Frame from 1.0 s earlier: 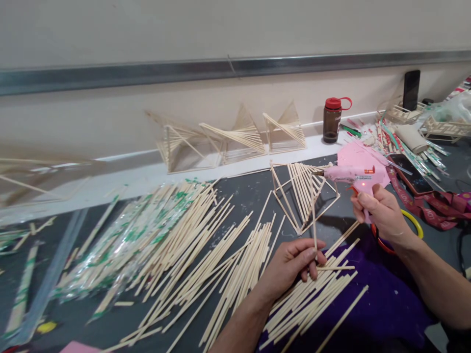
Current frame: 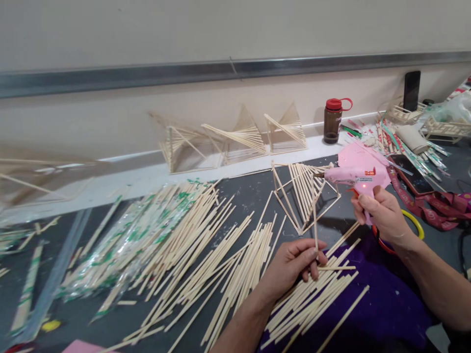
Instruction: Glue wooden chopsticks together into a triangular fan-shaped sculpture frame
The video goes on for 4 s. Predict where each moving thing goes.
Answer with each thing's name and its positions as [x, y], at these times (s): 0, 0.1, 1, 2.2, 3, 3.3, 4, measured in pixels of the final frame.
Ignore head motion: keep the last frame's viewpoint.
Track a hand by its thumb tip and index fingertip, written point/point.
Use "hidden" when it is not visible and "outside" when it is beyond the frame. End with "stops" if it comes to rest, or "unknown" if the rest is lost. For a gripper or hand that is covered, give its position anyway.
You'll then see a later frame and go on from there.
pink hot glue gun: [361, 176] [361, 178] [362, 175] [363, 176] [376, 166] [397, 145] [376, 166]
left hand: [321, 248]/[327, 250] [321, 248]/[326, 249] [321, 249]/[327, 250] [321, 249]/[327, 250] [317, 246]/[319, 244] [319, 248]/[320, 243] [322, 252]/[323, 246]
right hand: [356, 196]/[366, 206] [358, 198]/[364, 207] [359, 195]/[363, 208] [360, 195]/[365, 210] [373, 175]/[369, 180] [390, 152]/[393, 160] [373, 169]/[371, 172]

